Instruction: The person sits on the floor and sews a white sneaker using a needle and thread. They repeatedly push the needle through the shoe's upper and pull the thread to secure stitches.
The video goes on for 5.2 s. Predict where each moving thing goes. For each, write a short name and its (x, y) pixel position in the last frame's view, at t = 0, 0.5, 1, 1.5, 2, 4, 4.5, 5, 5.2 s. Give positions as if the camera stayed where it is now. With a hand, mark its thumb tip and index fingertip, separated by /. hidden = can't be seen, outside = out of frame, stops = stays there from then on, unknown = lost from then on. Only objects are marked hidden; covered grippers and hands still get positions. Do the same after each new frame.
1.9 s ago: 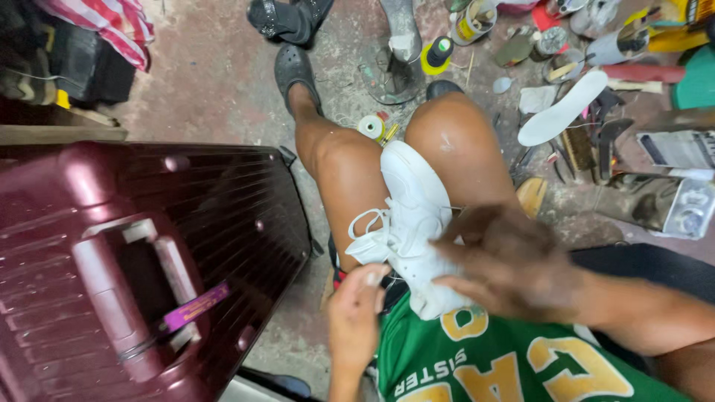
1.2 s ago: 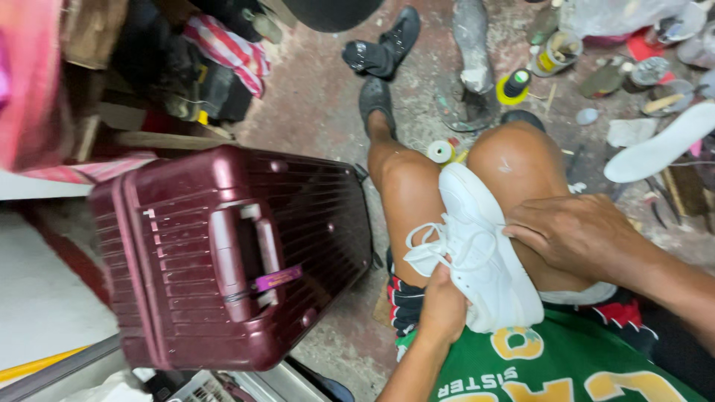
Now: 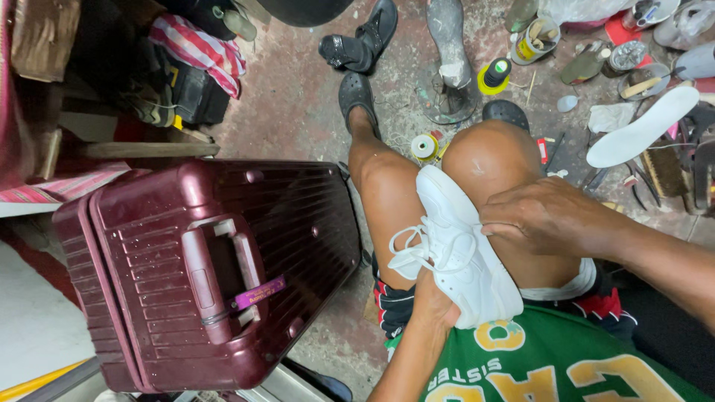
white sneaker: (463, 248) (456, 245) (463, 249) (463, 250) (455, 254) (453, 245) (435, 250) (427, 247) (418, 232)
white sewing thread: hidden hidden hidden hidden hidden hidden (513, 211) (487, 238) (515, 200)
left hand: (460, 243)/(462, 226) (457, 251)/(450, 232) (470, 249)/(467, 226) (469, 249)/(470, 235) (465, 254)/(467, 236) (447, 272)/(453, 255) (431, 266)/(433, 243) (421, 269)/(422, 247) (405, 269)/(409, 251)
right hand: (491, 233)/(488, 225) (506, 255)/(494, 235) (490, 245)/(498, 236) (477, 243)/(508, 229) (495, 257)/(480, 237) unknown

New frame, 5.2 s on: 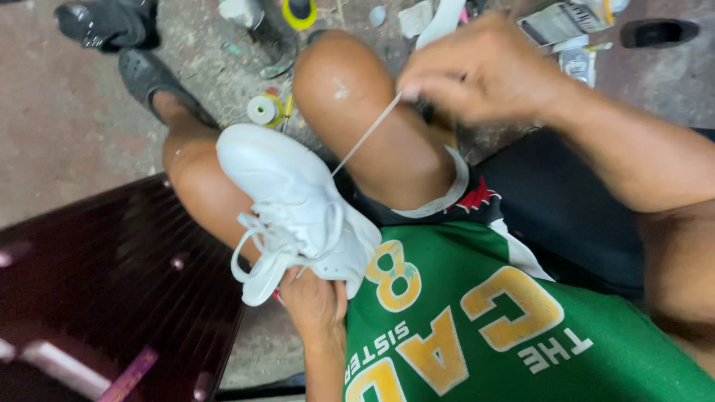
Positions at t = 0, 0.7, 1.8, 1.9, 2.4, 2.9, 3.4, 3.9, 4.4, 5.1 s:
white sneaker: (299, 210) (302, 205) (322, 222) (325, 225) (329, 214) (329, 205) stops
wooden-handled sewing awl: hidden hidden (434, 94) (426, 105) (368, 190) (364, 174) (386, 170) (404, 151) (406, 147) (419, 158)
white sewing thread: (368, 133) hidden (377, 161) (377, 161) (377, 161) (361, 180) (364, 182) (374, 173) (377, 168) (380, 183)
left hand: (303, 256)/(301, 234) (311, 252)/(305, 231) (310, 255)/(307, 217) (310, 252)/(311, 215) (311, 242)/(324, 212) (284, 297)/(305, 307) (282, 292)/(261, 284) (283, 276)/(272, 274) (279, 290)/(278, 294) (338, 251)/(331, 246)

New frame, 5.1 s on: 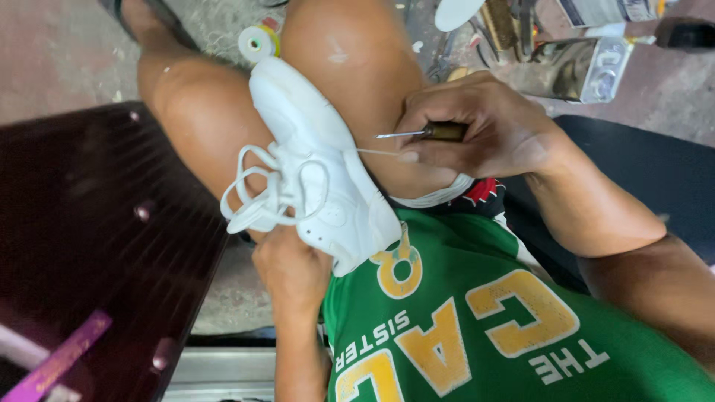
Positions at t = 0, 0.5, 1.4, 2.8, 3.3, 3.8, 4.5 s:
white sneaker: (320, 170) (329, 167) (329, 167) (329, 167) (333, 166) (326, 163) (332, 148)
wooden-handled sewing awl: (431, 132) (459, 92) (626, 69) (487, 53) (500, 40) (424, 93) (352, 143)
white sewing thread: (380, 153) (389, 134) (453, 138) (406, 118) (418, 121) (393, 104) (406, 72)
left hand: (321, 221)/(313, 214) (241, 275)/(254, 299) (246, 271)/(240, 276) (229, 275)/(228, 280) (321, 241)/(319, 208) (309, 201)/(308, 173) (301, 202)/(302, 169)
right hand: (407, 154)/(406, 141) (436, 114)/(439, 100) (632, 122)/(605, 108) (486, 73)/(483, 88) (516, 58)/(506, 77) (486, 30)/(466, 47) (386, 153)/(357, 133)

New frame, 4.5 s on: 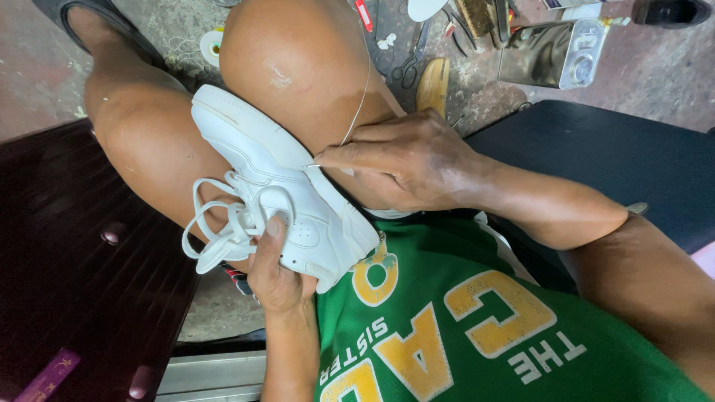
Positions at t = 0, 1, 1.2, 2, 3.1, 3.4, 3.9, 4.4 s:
wooden-handled sewing awl: (317, 165) (310, 164) (324, 154) hidden hidden (334, 164) (352, 153) (350, 150)
white sewing thread: (360, 109) (360, 109) (360, 109) (360, 109) (360, 109) (296, 194) (201, 321) (166, 342)
left hand: (273, 225)/(274, 187) (296, 224)/(285, 186) (302, 220)/(292, 188) (300, 230)/(293, 194) (318, 208)/(311, 186) (310, 256)/(305, 244) (258, 271)/(247, 269) (288, 246)/(275, 243)
right hand: (355, 171)/(321, 155) (355, 187)/(322, 156) (357, 184)/(325, 158) (347, 170)/(326, 158) (324, 172)/(315, 155) (318, 171)/(327, 161) (334, 167)/(331, 157) (325, 163)/(333, 155)

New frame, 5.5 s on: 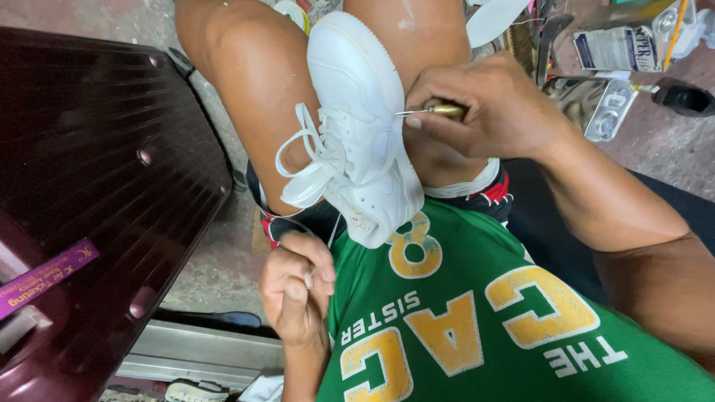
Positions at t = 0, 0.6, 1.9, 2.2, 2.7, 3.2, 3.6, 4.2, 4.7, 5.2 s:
white sneaker: (362, 132) (371, 153) (372, 152) (376, 145) (363, 146) (365, 141) (407, 92) (418, 117) (406, 103) (421, 112)
white sewing thread: (332, 234) hidden hidden hidden hidden (463, 79) (471, 81) (507, 82) (492, 75) (479, 68)
left hand: (303, 270)/(315, 267) (368, 178)/(369, 154) (349, 145)/(357, 122) (364, 148)/(366, 121) (377, 160)/(366, 139) (339, 213)/(341, 189) (441, 156)/(429, 129) (403, 122)/(390, 87) (438, 147)/(422, 53) (450, 146)/(419, 51)
right hand: (414, 121)/(416, 109) (427, 135)/(417, 120) (436, 140)/(421, 125) (415, 142)/(419, 125) (419, 123)/(452, 92) (492, 79)/(539, 59) (480, 108)/(517, 93) (451, 130)/(460, 111) (435, 138)/(437, 130) (545, 46)/(551, 24)

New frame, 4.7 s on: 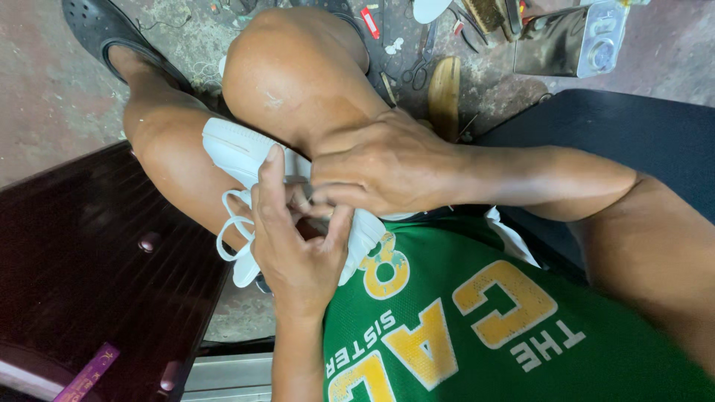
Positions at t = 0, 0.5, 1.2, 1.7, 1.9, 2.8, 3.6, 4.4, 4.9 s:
white sneaker: (279, 190) (292, 196) (287, 193) (284, 199) (285, 201) (289, 204) (279, 207) stops
wooden-handled sewing awl: hidden hidden hidden (355, 180) (343, 181) (338, 168) (333, 155) (326, 150) (306, 177)
white sewing thread: (328, 159) (325, 144) (317, 136) (231, 195) (233, 200) (255, 272) (265, 175) (267, 167) (236, 173)
left hand: (346, 196)/(271, 148) (354, 196)/(266, 149) (344, 203)/(267, 155) (287, 269)/(239, 256) (283, 262)/(265, 267) (254, 284)/(258, 300) (291, 249)/(282, 249) (241, 296)/(261, 297) (295, 270)/(300, 295)
right hand: (343, 187)/(346, 176) (411, 73)/(406, 53) (364, 193)/(323, 169) (343, 219)/(313, 161) (320, 214)/(295, 157) (320, 206)/(297, 150) (328, 182)/(318, 147) (306, 165)/(319, 163) (274, 192)/(278, 179)

